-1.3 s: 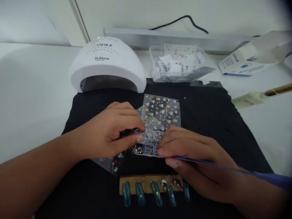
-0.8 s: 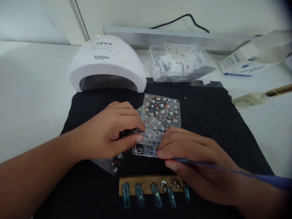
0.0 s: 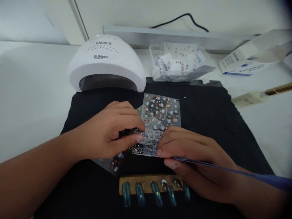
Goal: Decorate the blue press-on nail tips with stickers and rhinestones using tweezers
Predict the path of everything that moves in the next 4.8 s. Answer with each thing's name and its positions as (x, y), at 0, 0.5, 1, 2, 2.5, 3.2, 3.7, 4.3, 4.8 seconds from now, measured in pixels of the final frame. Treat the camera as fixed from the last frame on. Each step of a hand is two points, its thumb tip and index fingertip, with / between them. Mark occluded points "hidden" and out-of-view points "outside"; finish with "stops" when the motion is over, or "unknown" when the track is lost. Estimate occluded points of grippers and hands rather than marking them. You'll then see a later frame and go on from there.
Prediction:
long purple tweezers: (228, 170) (226, 170) (239, 165) (266, 182) hidden hidden hidden hidden hidden
clear rhinestone compartment box: (154, 144) (155, 144) (160, 144) (164, 150) (171, 161) (161, 158) stops
left hand: (143, 138)/(143, 135) (143, 138)/(143, 135) (143, 139)/(144, 136) (143, 141)/(141, 138) (142, 142)/(144, 136) (122, 214)/(122, 186) (118, 212)/(118, 203) (102, 203)/outside (101, 203)/outside
right hand: (162, 162)/(158, 161) (165, 161)/(159, 162) (175, 162)/(171, 164) (193, 172)/(186, 174) (206, 184)/(200, 191) unknown

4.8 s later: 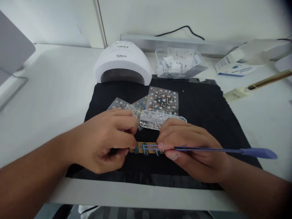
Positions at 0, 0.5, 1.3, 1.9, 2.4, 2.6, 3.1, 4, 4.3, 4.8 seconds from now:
long purple tweezers: (209, 150) (220, 137) (214, 114) (214, 114) (215, 114) (214, 113) (208, 122) (202, 123) (199, 122) (202, 127)
left hand: (122, 145)/(126, 154) (123, 145)/(131, 154) (127, 148)/(128, 154) (127, 147)/(132, 154) (128, 146)/(133, 151) (126, 139)/(129, 144) (130, 126)/(143, 125) (131, 125)/(146, 123) stops
right hand: (165, 152)/(161, 155) (179, 139)/(173, 139) (186, 117)/(181, 114) (185, 116)/(179, 114) (186, 115)/(179, 115) (184, 115)/(178, 115) (179, 123)/(173, 123) (169, 124)/(165, 126) (166, 126)/(161, 127) (166, 129)/(162, 129)

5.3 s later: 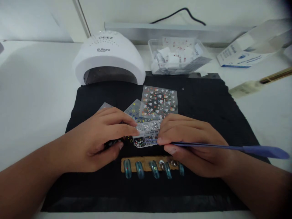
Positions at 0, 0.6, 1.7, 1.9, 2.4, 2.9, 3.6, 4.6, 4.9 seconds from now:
long purple tweezers: (215, 147) (214, 147) (215, 147) (215, 148) (215, 149) (216, 149) (217, 151) stops

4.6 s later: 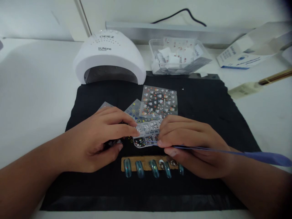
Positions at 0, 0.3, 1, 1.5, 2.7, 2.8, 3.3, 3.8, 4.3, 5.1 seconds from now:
long purple tweezers: (218, 151) (218, 151) (218, 151) (219, 151) (218, 152) (219, 152) (219, 152) (220, 153) (218, 153) (263, 149)
clear rhinestone compartment box: (155, 133) (155, 133) (155, 133) (155, 133) (155, 133) (155, 133) (155, 133) (155, 134) (155, 134) (162, 132)
right hand: (165, 150)/(160, 151) (166, 149)/(160, 151) (166, 149)/(161, 150) (166, 150)/(161, 151) (168, 149)/(162, 152) (167, 150)/(162, 152) (167, 149)/(164, 154) (166, 151)/(164, 156) (165, 151)/(163, 155) (193, 150)/(188, 156)

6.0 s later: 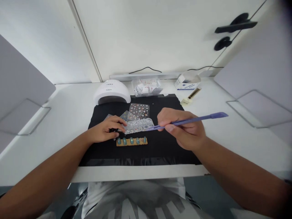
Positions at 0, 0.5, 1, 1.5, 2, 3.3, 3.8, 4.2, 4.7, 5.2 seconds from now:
long purple tweezers: (186, 122) (177, 125) (177, 129) (177, 130) (176, 132) (179, 133) (179, 133) (179, 133) (183, 130) (187, 125)
left hand: (119, 133)/(125, 132) (119, 132)/(129, 132) (116, 129)/(129, 132) (117, 128)/(128, 132) (130, 131)/(140, 131) (138, 138)/(147, 140) (138, 138)/(147, 140) (140, 140)/(148, 141) stops
right hand: (165, 125)/(160, 127) (165, 129)/(161, 132) (163, 134)/(161, 136) (163, 134)/(161, 137) (162, 135)/(160, 138) (163, 136)/(160, 139) (163, 136)/(161, 139) (163, 136)/(162, 139) (166, 133)/(165, 136) (168, 128)/(167, 131)

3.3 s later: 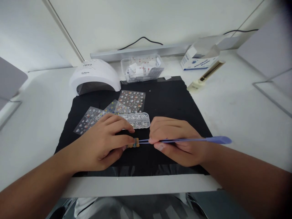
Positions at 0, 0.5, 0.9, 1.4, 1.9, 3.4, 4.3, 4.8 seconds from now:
long purple tweezers: (183, 141) (184, 141) (185, 140) (193, 136) (201, 127) (198, 120) (186, 107) (188, 97)
left hand: (123, 143)/(136, 145) (123, 142)/(136, 145) (125, 145)/(137, 146) (125, 145)/(138, 146) (127, 145)/(138, 145) (123, 143)/(133, 143) (90, 102)/(82, 100) (85, 113)/(86, 115)
right hand: (157, 143)/(152, 149) (156, 143)/(153, 149) (157, 143)/(154, 149) (162, 139)/(159, 145) (165, 131)/(163, 136) (166, 122)/(164, 129) (166, 108)/(160, 106) (169, 96)/(165, 93)

